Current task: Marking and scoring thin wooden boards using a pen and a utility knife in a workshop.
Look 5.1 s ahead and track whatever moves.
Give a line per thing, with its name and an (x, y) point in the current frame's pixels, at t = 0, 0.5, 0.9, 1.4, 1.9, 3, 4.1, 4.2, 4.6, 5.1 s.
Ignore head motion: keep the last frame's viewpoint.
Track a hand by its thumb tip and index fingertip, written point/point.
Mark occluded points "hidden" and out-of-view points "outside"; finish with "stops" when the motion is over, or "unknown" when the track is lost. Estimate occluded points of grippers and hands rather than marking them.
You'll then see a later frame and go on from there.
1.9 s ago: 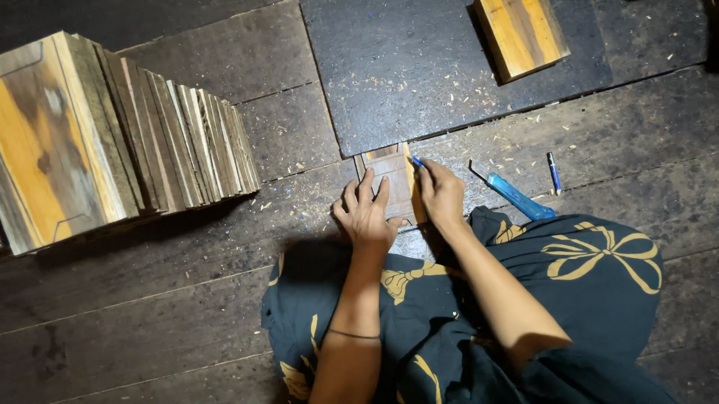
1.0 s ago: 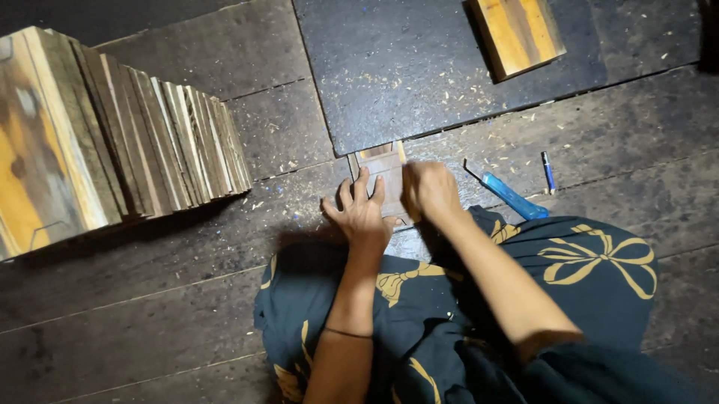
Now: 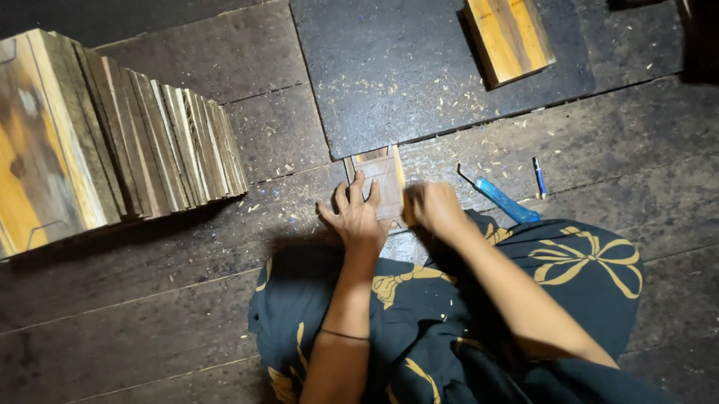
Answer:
blue marking pen: hidden hidden hidden (395, 241) hidden hidden (432, 231) (432, 219) (371, 157) hidden
left hand: (388, 222)/(375, 185) (388, 223)/(374, 186) (388, 224)/(376, 187) (369, 189)/(368, 181) (366, 173)/(368, 95) (371, 176)/(365, 84) (394, 229)/(380, 192) (395, 231)/(381, 195) (382, 215)/(378, 193) (388, 217)/(383, 200)
right hand: (414, 197)/(411, 199) (413, 213)/(409, 208) (414, 188)/(414, 193) (404, 255)/(403, 249) (358, 202)/(357, 196) (367, 243)/(370, 240) (436, 234)/(436, 233) (436, 223)/(437, 224) (379, 159)/(377, 158) (366, 162)/(364, 165)

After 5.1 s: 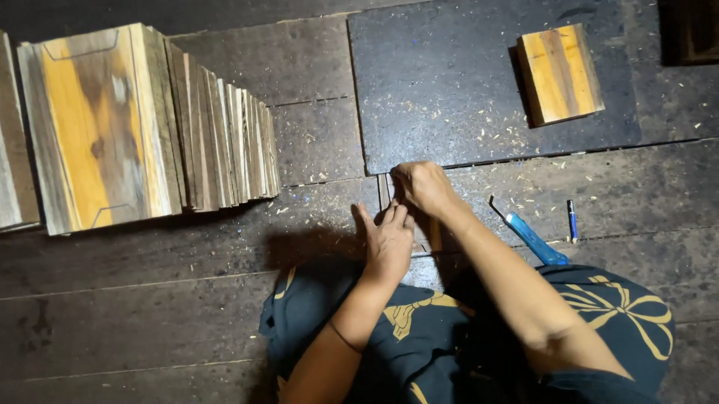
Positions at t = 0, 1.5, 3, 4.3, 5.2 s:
left hand: (412, 239)/(409, 222) (404, 242)/(417, 218) (402, 224)/(416, 216) (408, 219)/(411, 213) (414, 190)/(436, 128)
right hand: (403, 183)/(400, 186) (420, 273)/(420, 265) (431, 285)/(433, 271) (440, 204)/(439, 207) (387, 228)/(388, 227)

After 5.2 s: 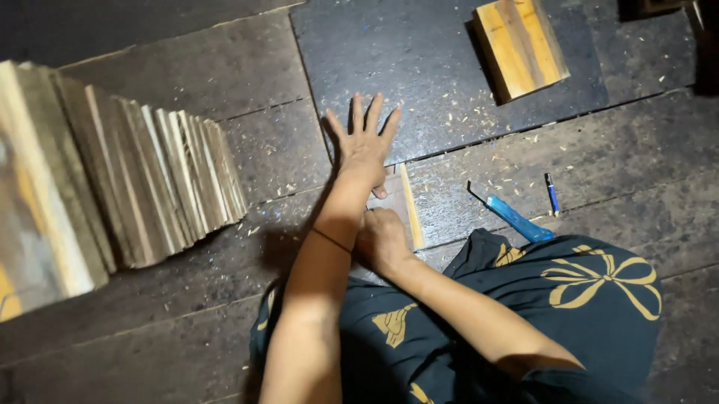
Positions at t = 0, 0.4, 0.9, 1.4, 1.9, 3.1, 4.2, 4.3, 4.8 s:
blue marking pen: hidden hidden hidden (468, 191) (425, 195) outside (584, 31) (585, 29) hidden
translucent plastic template: (391, 202) (393, 203) (390, 206) (436, 196) stops
thin brown board with yellow stripes: (390, 206) (390, 206) (390, 206) (385, 212) (384, 216) outside stops
thin yellow and brown striped board: (522, 47) (522, 47) (522, 47) (522, 47) (522, 47) (522, 47) (522, 47) (525, 35) (522, 108)
left hand: (383, 183)/(396, 114) (372, 185)/(392, 107) (386, 206)/(366, 153) (380, 236)/(348, 208) (377, 228)/(354, 210) (329, 202)/(321, 185) (376, 220)/(364, 197) stops
right hand: (362, 226)/(363, 224) (354, 227)/(356, 231) (401, 250)/(404, 225) (419, 233)/(459, 193) (413, 222)/(431, 191) outside (477, 80)/(566, 31) (490, 82)/(576, 28) (578, 134)/(531, 125)

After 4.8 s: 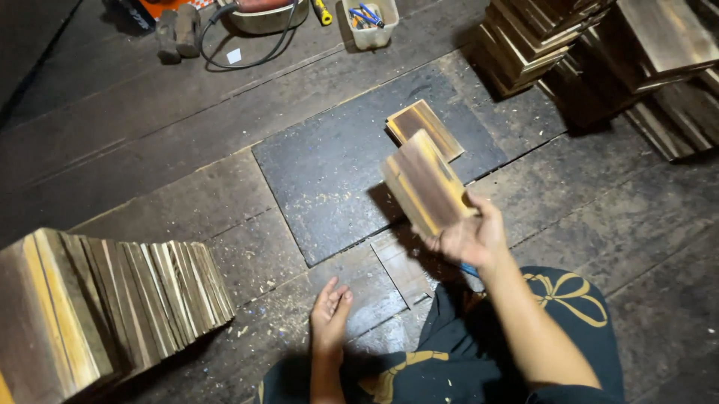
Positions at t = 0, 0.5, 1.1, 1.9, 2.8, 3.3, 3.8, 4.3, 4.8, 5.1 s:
blue marking pen: hidden hidden (409, 268) hidden (432, 257) (388, 276) (385, 280) (381, 276) (374, 252) (368, 243)
translucent plastic template: (402, 266) (402, 266) (402, 266) (402, 266) (405, 264) (363, 286) stops
thin yellow and brown striped board: (427, 185) (400, 240) (357, 290) (358, 293) (357, 286) stops
left hand: (348, 295)/(335, 279) (336, 292)/(336, 273) (330, 294)/(332, 273) (371, 338)/(324, 286) (371, 319)/(327, 276) (356, 319)/(330, 283) (377, 338)/(342, 280) (376, 328)/(342, 279) (377, 313)/(356, 279) (379, 312)/(358, 278)
right hand: (466, 195)/(437, 195) (448, 259)/(402, 253) (399, 307)/(415, 267) (387, 315)/(397, 288) (403, 299)/(428, 257) (370, 314)/(384, 277) (379, 314)/(380, 285) (376, 308)/(379, 282) (378, 257)/(374, 250) (379, 251)/(378, 254)

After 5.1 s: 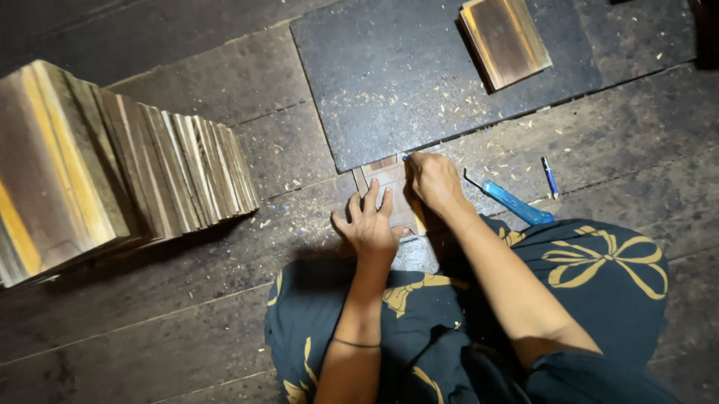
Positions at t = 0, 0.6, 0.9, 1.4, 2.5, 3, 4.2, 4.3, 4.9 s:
blue marking pen: (406, 158) (406, 159) (406, 160) (407, 161) hidden (397, 238) hidden hidden hidden
left hand: (404, 231)/(389, 193) (403, 230)/(389, 194) (402, 229)/(387, 193) (400, 228)/(387, 193) (401, 231)/(387, 194) (370, 186)/(377, 185) (361, 167)/(365, 100) (362, 167)/(365, 100) (359, 172)/(366, 103)
right hand: (416, 169)/(414, 172) (417, 168)/(417, 171) (430, 227)/(427, 234) (417, 169)/(416, 174) (433, 237)/(432, 240) (408, 252)/(400, 235) (363, 213)/(361, 206) (362, 217)/(361, 212) (358, 208)/(366, 194)

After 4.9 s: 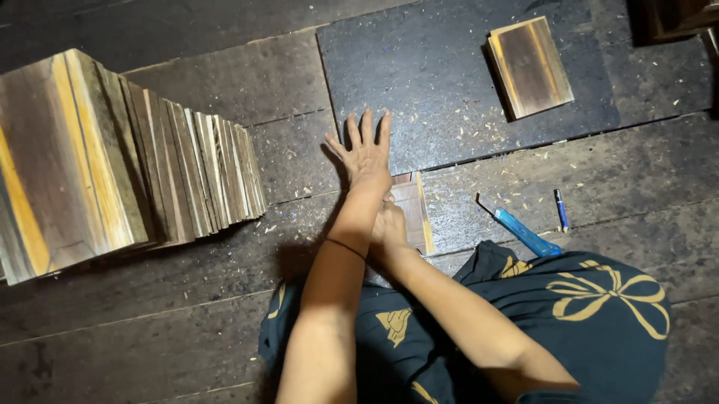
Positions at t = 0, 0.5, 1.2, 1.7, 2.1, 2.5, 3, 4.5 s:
blue marking pen: hidden (428, 259) (385, 179) hidden hidden hidden (407, 258) hidden
left hand: (370, 185)/(385, 116) (382, 204)/(395, 171) (398, 242)/(393, 219) (398, 241)/(392, 224) (387, 233)/(394, 214) (389, 238)/(393, 213) (400, 246)/(395, 211) (396, 242)/(396, 209)
right hand: (364, 221)/(373, 207) (444, 282)/(434, 266) (390, 181)/(387, 177) (389, 183)/(386, 182) (410, 179)/(409, 178) (414, 190)/(415, 186) (412, 270)/(412, 260) (413, 269)/(411, 263)

